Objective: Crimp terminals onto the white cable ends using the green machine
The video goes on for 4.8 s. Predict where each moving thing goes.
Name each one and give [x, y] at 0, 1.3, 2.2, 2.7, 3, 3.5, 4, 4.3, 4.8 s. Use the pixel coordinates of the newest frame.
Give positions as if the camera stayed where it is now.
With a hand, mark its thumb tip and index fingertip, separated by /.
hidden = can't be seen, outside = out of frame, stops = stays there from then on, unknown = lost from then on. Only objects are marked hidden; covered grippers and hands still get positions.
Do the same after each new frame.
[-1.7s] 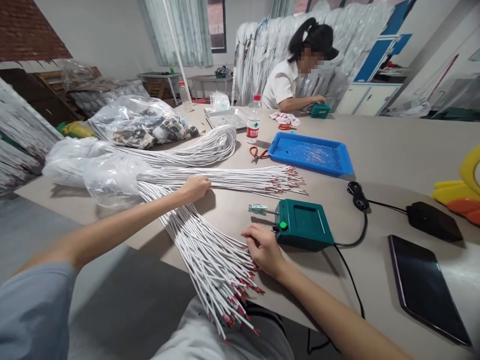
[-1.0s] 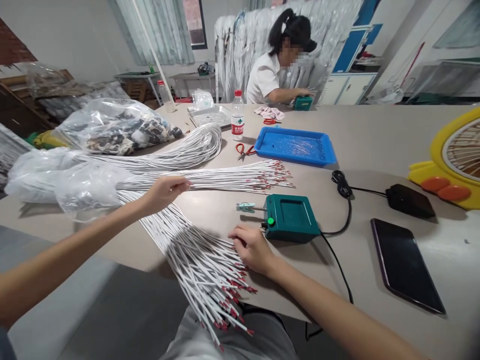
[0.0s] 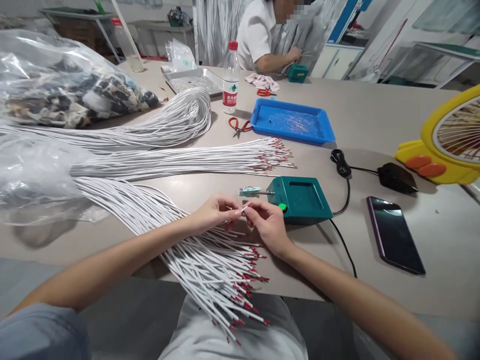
left hand: [243, 212]/[241, 219] [243, 208]/[234, 216] [246, 217]/[234, 220] [244, 214]/[233, 217] [243, 215]/[233, 218] [241, 202]/[237, 209] [243, 207]/[236, 218] [245, 206]/[238, 219] [244, 205]/[238, 214]
right hand: [245, 208]/[245, 213] [253, 212]/[252, 203] [244, 209]/[242, 201] [248, 206]/[247, 197] [246, 203]/[246, 208] [248, 203]/[247, 197] [244, 207]/[242, 195] [245, 207]/[242, 200] [249, 203]/[246, 193]

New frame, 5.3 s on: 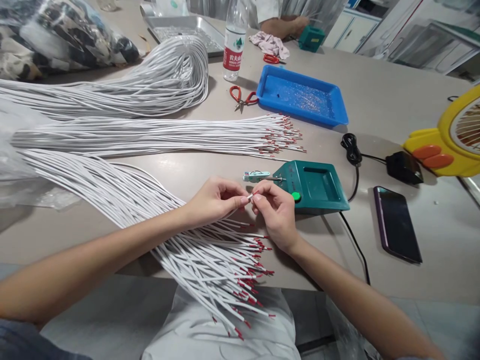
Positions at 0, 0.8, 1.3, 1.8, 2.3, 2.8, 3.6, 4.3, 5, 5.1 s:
white cable with red wire tip: [247, 198] [247, 199] [247, 200] [246, 197] [246, 198] [246, 199] [249, 206] [231, 207] [237, 203] [236, 198]
left hand: [256, 200]/[248, 207] [255, 200]/[246, 210] [255, 200]/[247, 213] [256, 199]/[248, 208] [257, 199]/[248, 207] [256, 203]/[246, 210] [255, 205]/[245, 216] [243, 201]/[237, 206] [231, 205]/[231, 210] [230, 198]/[231, 201]
right hand: [254, 193]/[255, 200] [253, 196]/[253, 194] [251, 200]/[255, 187] [264, 193]/[259, 190] [256, 196]/[259, 205] [253, 196]/[251, 200] [256, 201]/[256, 210] [253, 201]/[242, 186] [240, 203]/[243, 214] [242, 207]/[244, 216]

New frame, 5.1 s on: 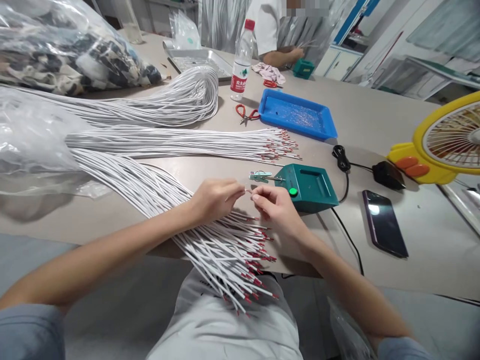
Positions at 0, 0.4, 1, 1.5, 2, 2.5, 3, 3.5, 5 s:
white cable with red wire tip: [246, 191] [229, 198] [232, 197] [231, 198] [229, 197] [241, 191] [272, 233] hidden hidden
left hand: [241, 192]/[241, 195] [240, 186]/[242, 178] [241, 187]/[243, 180] [239, 189]/[240, 182] [239, 189]/[239, 182] [250, 190]/[251, 181] [273, 238]/[273, 243] [279, 248]/[278, 251] [213, 138]/[209, 141]
right hand: [251, 196]/[253, 205] [268, 182]/[273, 179] [263, 184]/[268, 185] [255, 187]/[260, 189] [272, 168]/[264, 160] [267, 207]/[254, 204] [255, 222]/[248, 227] [253, 222]/[249, 226] [253, 219]/[244, 223]

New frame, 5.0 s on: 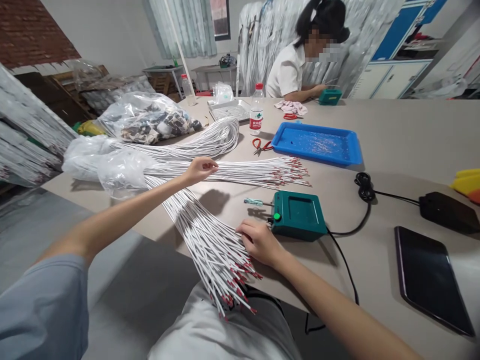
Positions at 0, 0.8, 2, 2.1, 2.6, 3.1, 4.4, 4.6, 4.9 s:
white cable with red wire tip: [215, 166] [242, 215] [237, 215] [237, 214] [240, 211] [241, 213] stops
green machine: [299, 215] [299, 215] [295, 214] [299, 213] [307, 207] stops
left hand: [219, 169]/[218, 170] [244, 215]/[242, 218] [244, 212]/[243, 218] [243, 211]/[242, 219] [243, 212]/[240, 218] [245, 215]/[241, 220] [244, 217]/[239, 216] stops
right hand: [244, 234]/[235, 236] [245, 216]/[242, 211] [290, 201]/[291, 186] [294, 200]/[296, 184] [247, 212]/[248, 200] [245, 214]/[244, 203] [248, 212]/[246, 211] [245, 210]/[244, 209] [243, 212]/[245, 218]

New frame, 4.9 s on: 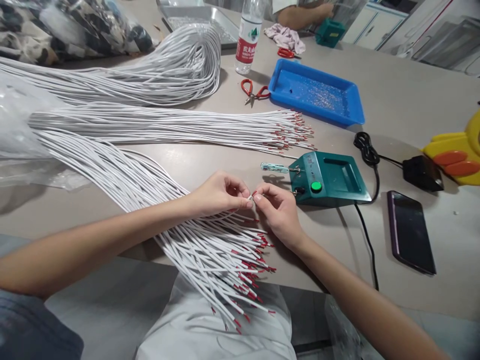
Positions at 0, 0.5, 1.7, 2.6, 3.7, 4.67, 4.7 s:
left hand: [257, 207]/[245, 205] [255, 205]/[245, 206] [259, 194]/[246, 205] [259, 196]/[249, 203] [259, 198]/[250, 202] [251, 200]/[248, 207] [253, 199]/[247, 207]
right hand: [254, 194]/[255, 202] [254, 196]/[254, 202] [259, 203]/[254, 180] [265, 196]/[260, 184] [261, 196]/[254, 196] [263, 197]/[261, 203] [265, 194]/[261, 197]

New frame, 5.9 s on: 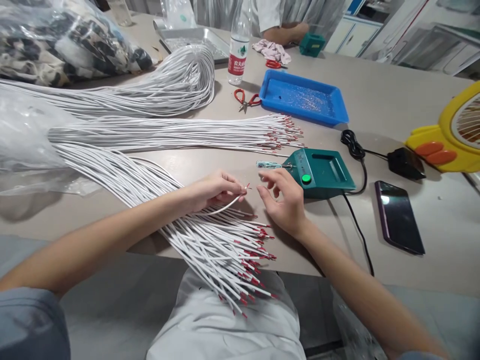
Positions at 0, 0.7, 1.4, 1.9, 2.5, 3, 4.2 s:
white cable with red wire tip: [236, 198] [247, 190] [233, 183] [232, 185] [229, 185] [232, 177] hidden
left hand: [250, 191]/[244, 200] [245, 190]/[245, 195] [245, 179]/[246, 166] [241, 178]/[243, 171] [241, 178]/[241, 172] [239, 172]/[243, 164] [275, 248]/[273, 243]
right hand: [260, 186]/[257, 175] [249, 190]/[254, 198] [272, 168]/[272, 161] [267, 171]/[273, 175] [255, 179]/[259, 174] [280, 159]/[269, 153] [252, 212]/[244, 216]

